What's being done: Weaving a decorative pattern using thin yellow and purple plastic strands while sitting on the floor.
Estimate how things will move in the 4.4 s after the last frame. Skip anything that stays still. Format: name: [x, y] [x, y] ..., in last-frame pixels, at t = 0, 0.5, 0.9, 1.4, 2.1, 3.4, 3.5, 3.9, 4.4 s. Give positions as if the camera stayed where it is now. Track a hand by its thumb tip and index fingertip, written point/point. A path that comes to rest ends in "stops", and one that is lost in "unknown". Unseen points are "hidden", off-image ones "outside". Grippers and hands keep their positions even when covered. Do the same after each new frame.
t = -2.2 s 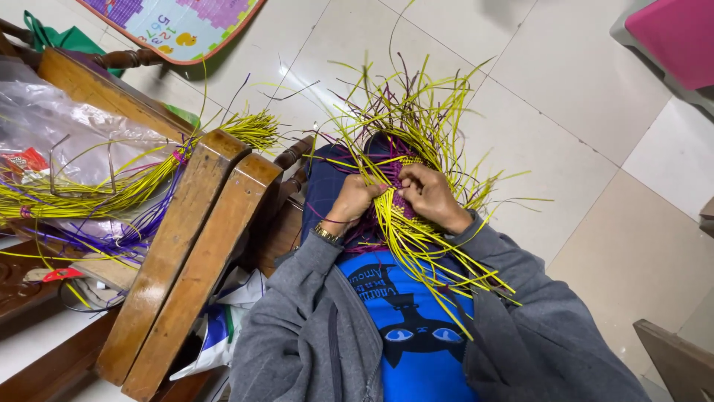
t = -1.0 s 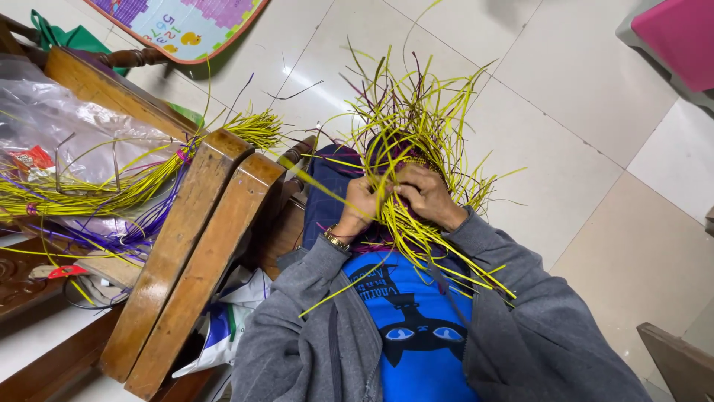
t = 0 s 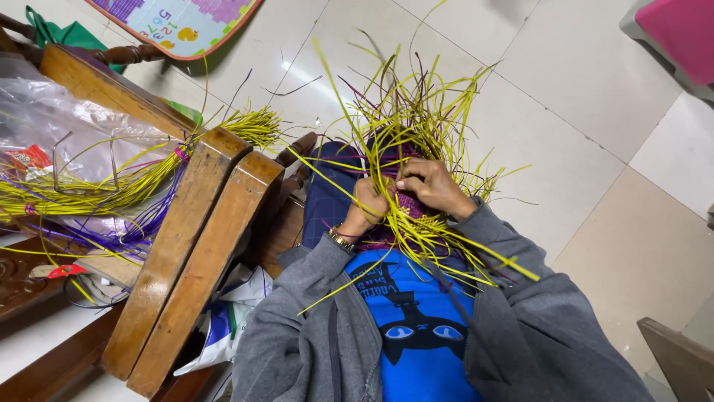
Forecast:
left hand: [392, 189]/[394, 192] [394, 190]/[392, 195] [389, 195]/[387, 195] [376, 193]/[379, 195] [375, 190]/[380, 192] [353, 201]/[352, 204] [334, 212]/[333, 213] [372, 189]/[370, 185] [374, 188]/[369, 193]
right hand: [400, 182]/[398, 185] [409, 219]/[397, 223] [414, 219]/[407, 220] [399, 202]/[381, 180] [392, 193]/[382, 177] [389, 188]/[386, 177] [387, 189]/[386, 177] stops

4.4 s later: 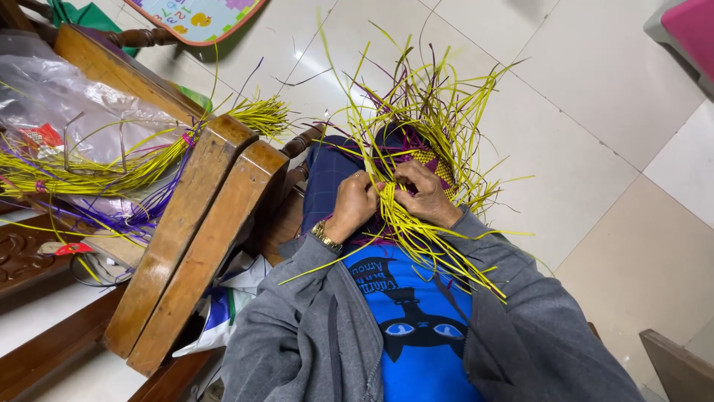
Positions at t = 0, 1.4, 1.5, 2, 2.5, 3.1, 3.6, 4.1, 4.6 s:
right hand: [389, 188]/[394, 176] [382, 190]/[379, 187] [383, 194]/[382, 194] [389, 184]/[382, 183] [393, 192]/[381, 196] [391, 181]/[388, 177] [394, 188]/[393, 188] [395, 187]/[393, 187] [398, 194]/[391, 195]

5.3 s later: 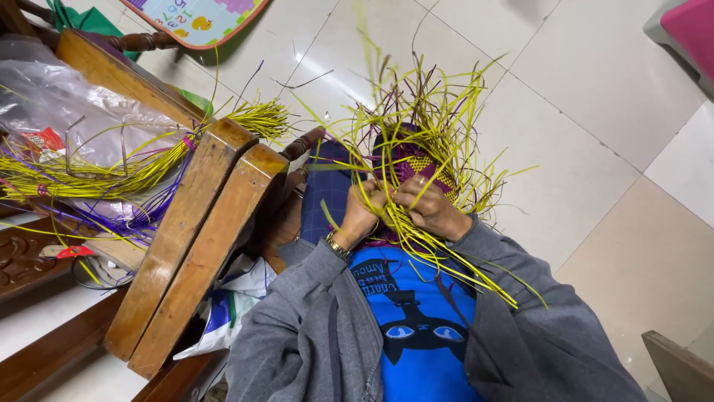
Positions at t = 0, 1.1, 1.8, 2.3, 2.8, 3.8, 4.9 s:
left hand: [393, 190]/[390, 193] [393, 196]/[396, 195] [398, 180]/[392, 192] [411, 191]/[399, 183] [400, 186]/[401, 179] [398, 189]/[395, 190] [396, 191]/[398, 189]
right hand: [399, 198]/[391, 200] [396, 183]/[394, 187] [416, 248]/[410, 239] [459, 191]/[448, 197] [407, 182]/[401, 177] [417, 184]/[412, 180] [407, 187]/[404, 184]

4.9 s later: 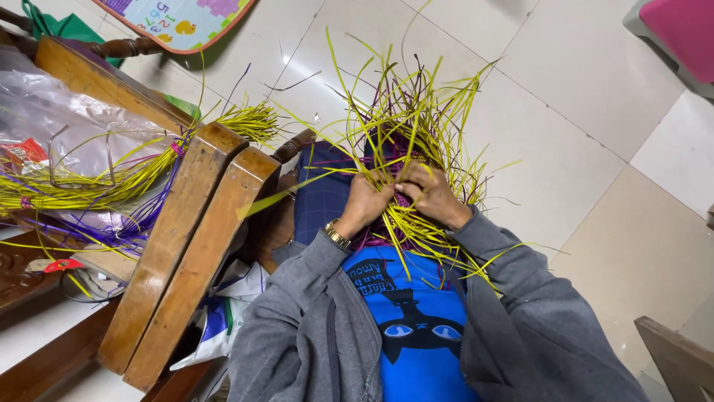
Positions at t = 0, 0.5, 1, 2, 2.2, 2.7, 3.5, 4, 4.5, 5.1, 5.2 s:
left hand: [389, 189]/[391, 186] [396, 188]/[392, 188] [385, 190]/[383, 191] [374, 191]/[375, 196] [372, 188]/[373, 194] [373, 190]/[376, 196] [378, 191]/[378, 195] [382, 189]/[381, 196] [381, 188]/[383, 191] stops
right hand: [400, 184]/[396, 181] [403, 167]/[400, 168] [392, 197]/[391, 182] [401, 206]/[389, 180] [401, 207]/[389, 179] [389, 197]/[373, 188] [393, 196]/[387, 195] [385, 183]/[380, 182] [388, 193]/[383, 195] [385, 184]/[382, 183] [386, 184]/[382, 180]

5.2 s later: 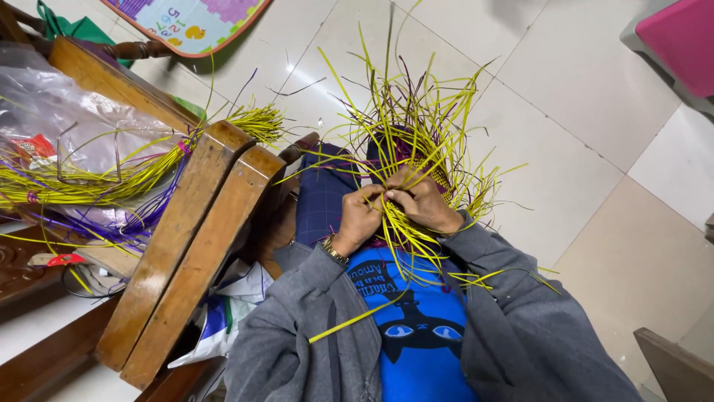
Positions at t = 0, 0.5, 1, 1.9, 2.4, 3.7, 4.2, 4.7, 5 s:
left hand: [387, 195]/[387, 195] [385, 198]/[387, 196] [384, 199]/[388, 196] [389, 200]/[389, 199] [389, 204]/[390, 203] [389, 182]/[389, 190] stops
right hand: [389, 192]/[385, 189] [388, 191]/[384, 190] [394, 194]/[387, 192] [394, 193]/[391, 189] [391, 192]/[386, 188] [405, 268]/[404, 234] [394, 182]/[391, 183] [393, 182]/[392, 181] [394, 199]/[391, 200]

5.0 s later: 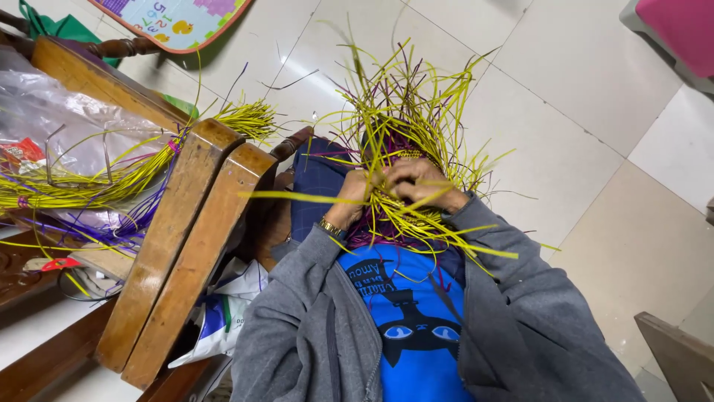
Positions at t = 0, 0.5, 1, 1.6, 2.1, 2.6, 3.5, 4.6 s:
left hand: [386, 171]/[376, 185] [388, 188]/[384, 188] [387, 189]/[386, 184] [389, 170]/[384, 185] [391, 184]/[391, 181] [383, 168]/[381, 185] [376, 178]/[379, 183] [381, 184]/[382, 187]
right hand: [389, 190]/[387, 191] [390, 169]/[388, 169] [385, 168]/[392, 170] [395, 179]/[395, 181] [392, 167]/[388, 166] [399, 178]/[395, 180] [394, 176]/[391, 169] [383, 164]/[385, 165]

